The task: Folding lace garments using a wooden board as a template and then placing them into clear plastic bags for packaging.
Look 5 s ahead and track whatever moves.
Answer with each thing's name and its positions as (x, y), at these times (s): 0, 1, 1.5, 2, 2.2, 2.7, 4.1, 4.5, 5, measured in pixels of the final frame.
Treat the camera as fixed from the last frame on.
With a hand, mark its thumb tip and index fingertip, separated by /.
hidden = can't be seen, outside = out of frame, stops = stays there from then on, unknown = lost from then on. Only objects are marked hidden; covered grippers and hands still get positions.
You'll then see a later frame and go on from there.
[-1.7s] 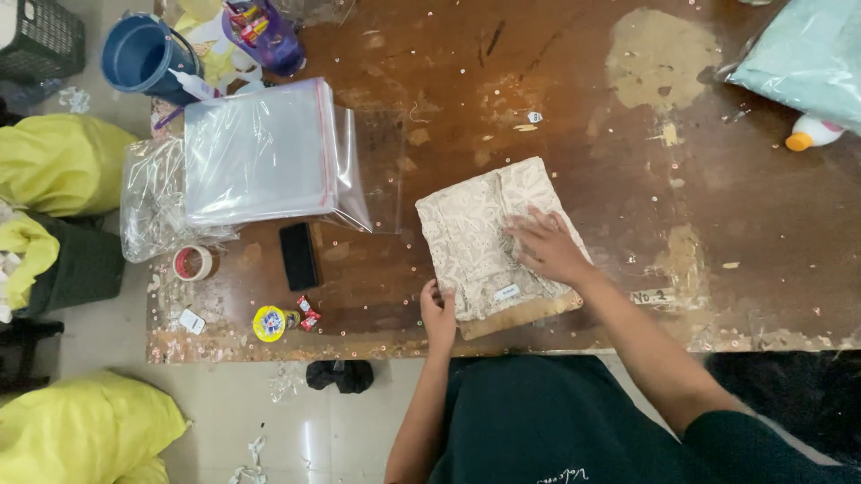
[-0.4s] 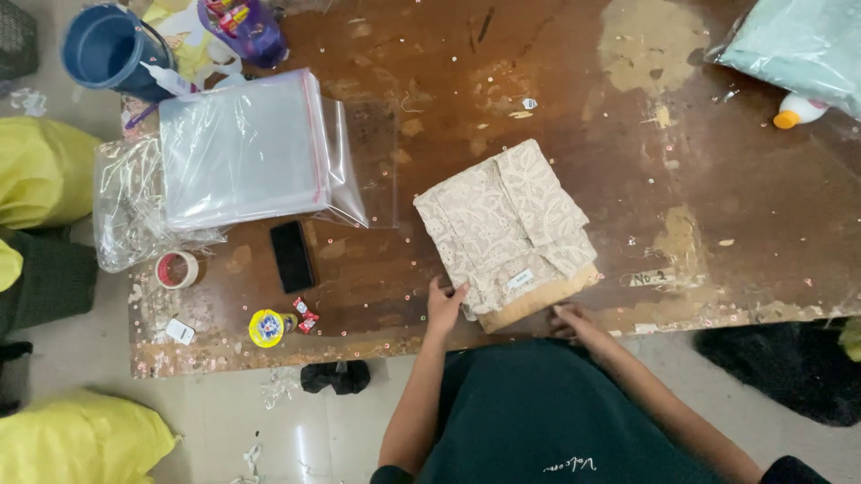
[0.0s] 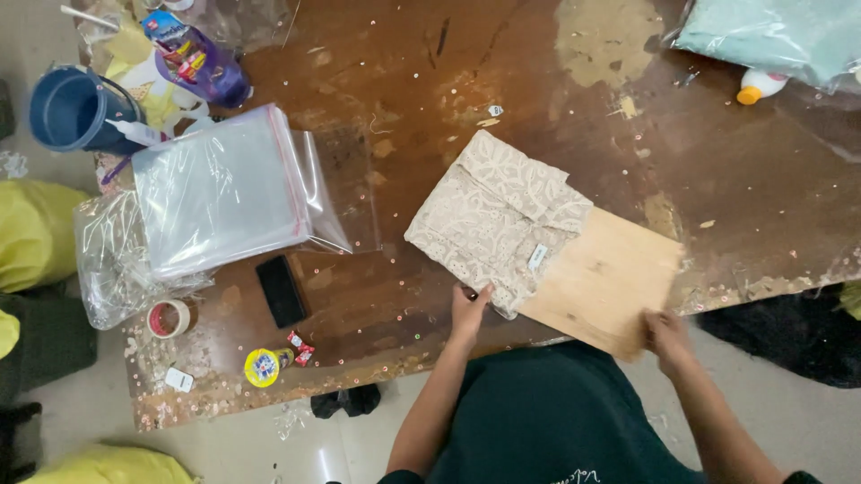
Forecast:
folded beige lace garment with white label: (498, 219) (477, 242) (483, 259) (472, 241) (472, 240) (494, 256) (554, 286) (532, 268) (540, 264)
square wooden board: (600, 280) (695, 188) stops
clear plastic bag: (336, 188) (336, 188) (336, 188) (336, 188) (336, 188) (357, 200) (464, 210) (477, 215) (511, 175)
left hand: (491, 283)/(466, 278) (463, 301)/(440, 301) (452, 291)/(425, 281) (485, 273)/(468, 241) (484, 290)/(487, 267) (400, 257)/(397, 251) (506, 271)/(524, 266) (555, 291)/(567, 270) (471, 251)/(443, 223)
right hand: (646, 310)/(647, 311) (523, 250)/(513, 246) (509, 232)/(518, 209) (458, 244)/(487, 219) (465, 246)/(492, 220) (490, 253)/(521, 235) (552, 301)/(558, 273) (543, 272)/(552, 273) (548, 263)/(562, 244)

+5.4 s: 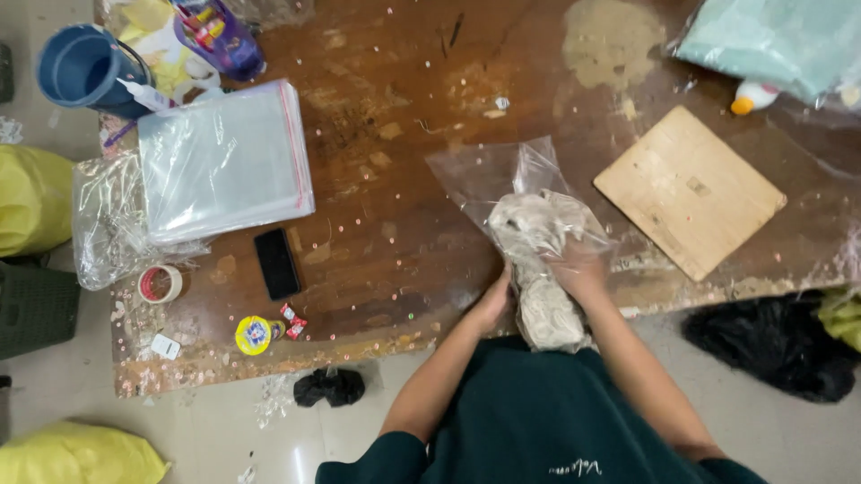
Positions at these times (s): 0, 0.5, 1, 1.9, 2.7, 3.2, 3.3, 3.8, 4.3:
folded beige lace garment with white label: (545, 262) (526, 274) (526, 257) (511, 251) (518, 254) (515, 237) (517, 236) (509, 230) (506, 229)
clear plastic bag: (525, 222) (495, 225) (510, 220) (512, 242) (510, 248) (509, 234) stops
left hand: (513, 250)/(518, 258) (555, 279)/(555, 274) (477, 235)/(464, 225) (501, 237)/(490, 217) (517, 244)/(501, 212) (593, 286)/(593, 260) (588, 275)/(589, 257) (589, 281)/(596, 269) (505, 255)/(489, 236)
right hand: (531, 243)/(560, 225) (514, 282)/(531, 256) (510, 246)/(529, 230) (516, 224)/(530, 196) (502, 326)/(489, 306) (514, 289)/(521, 252) (513, 281)/(523, 240) (497, 249)/(510, 203) (497, 309)/(484, 281)

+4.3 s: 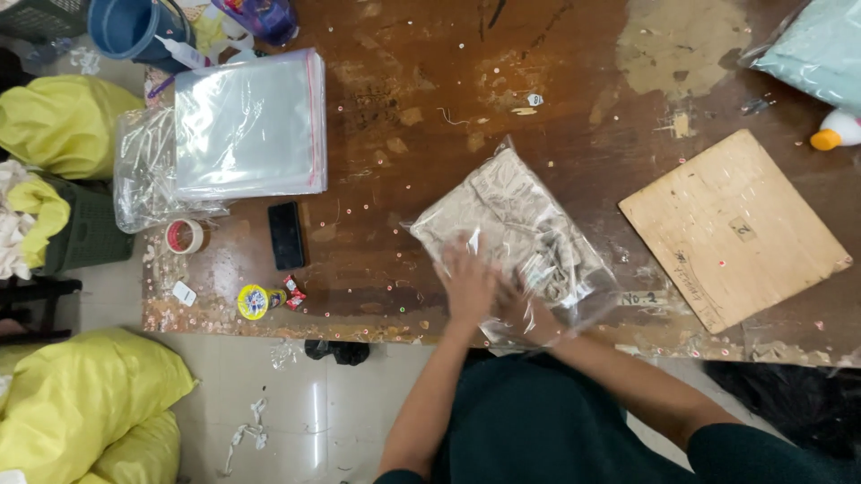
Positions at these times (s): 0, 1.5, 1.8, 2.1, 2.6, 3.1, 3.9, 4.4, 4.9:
folded beige lace garment with white label: (511, 238) (501, 194) (506, 209) (485, 166) (486, 190) stops
clear plastic bag: (513, 242) (513, 195) (510, 213) (487, 174) (494, 187) (496, 188) (498, 187) (490, 195) (492, 193)
left hand: (501, 267)/(490, 244) (555, 260)/(555, 227) (489, 305)/(454, 257) (428, 254)/(438, 218) (467, 285)/(467, 252) (449, 278)/(452, 269) (444, 255)/(457, 266) (424, 253)/(432, 260) (430, 290)/(435, 286)
right hand: (484, 319)/(476, 290) (544, 266)/(515, 267) (550, 296)/(559, 285) (516, 267)/(539, 242) (527, 286)/(547, 260) (455, 288)/(450, 280) (455, 289)/(458, 285) outside (567, 282)/(555, 275)

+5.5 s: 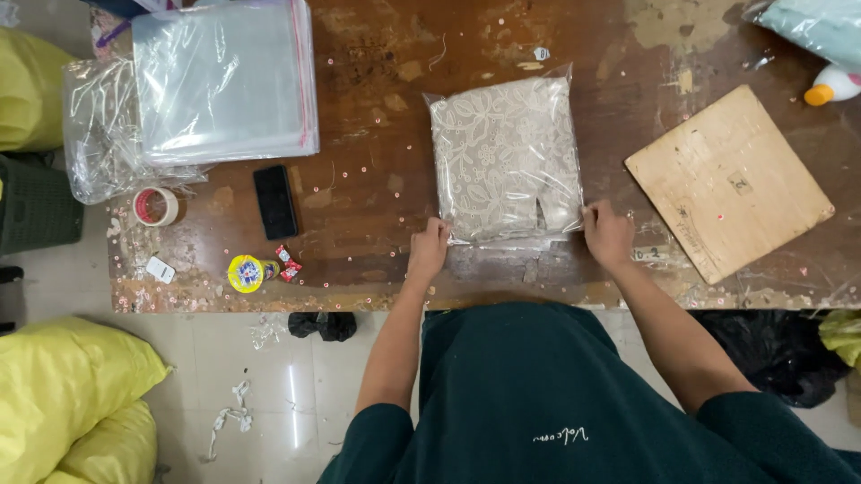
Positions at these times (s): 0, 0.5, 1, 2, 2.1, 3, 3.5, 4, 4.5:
left hand: (444, 233)/(442, 234) (510, 267)/(521, 240) (461, 232)/(457, 207) (461, 236)/(453, 208) (463, 238)/(455, 210) outside outside outside outside
right hand: (588, 214)/(593, 216) (517, 264)/(508, 237) (507, 273)/(484, 250) (516, 263)/(513, 231) (523, 271)/(521, 239) outside outside outside outside

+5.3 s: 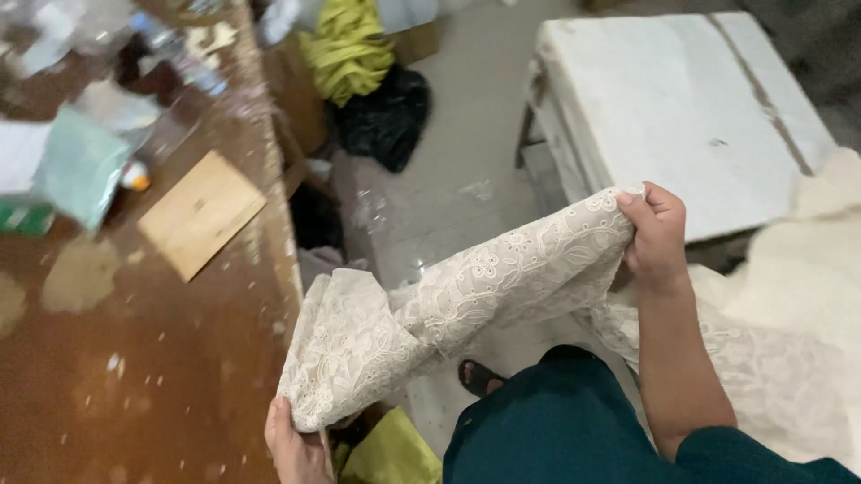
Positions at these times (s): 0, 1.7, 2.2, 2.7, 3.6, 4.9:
beige floral lace garment: (457, 302) outside (139, 167) (135, 164) (163, 184) (196, 201)
left hand: (279, 395)/(294, 376) outside (110, 271)/(121, 281) (99, 269)/(113, 273) (134, 236)/(135, 229) (100, 202)/(84, 196)
right hand: (619, 195)/(623, 206) outside (234, 132)/(247, 134) (231, 131)/(238, 137) (167, 200)/(172, 193) (148, 139)/(135, 125)

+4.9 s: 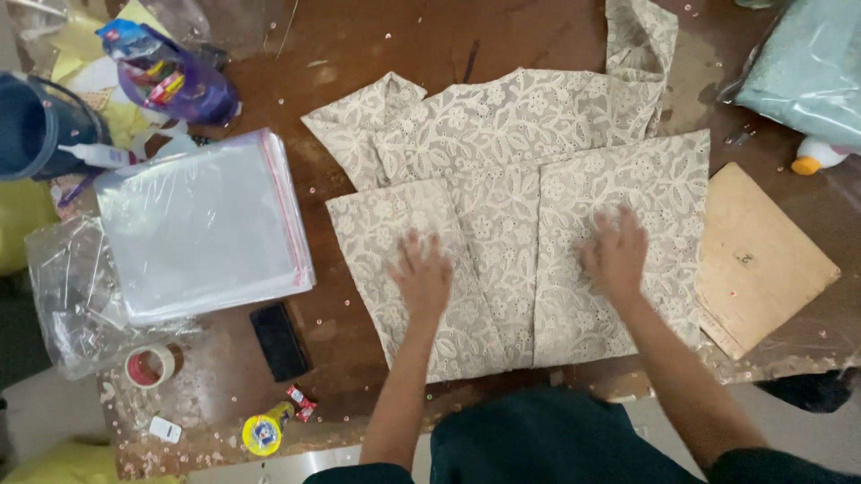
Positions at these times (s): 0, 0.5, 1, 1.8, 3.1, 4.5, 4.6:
square wooden board: (753, 259) (753, 259) (753, 259) (753, 259) hidden (458, 206) (458, 206)
beige floral lace garment: (518, 222) (518, 222) (518, 222) (518, 222) (518, 222) (510, 254) (511, 257)
left hand: (446, 257)/(433, 232) (471, 374)/(466, 345) (489, 373)/(477, 347) (556, 406)/(549, 364) (505, 349)/(503, 322) (373, 388)/(356, 377) (376, 389)/(362, 370)
right hand: (587, 235)/(596, 209) (506, 368)/(512, 336) (551, 361)/(547, 331) (594, 300)/(593, 269) unknown

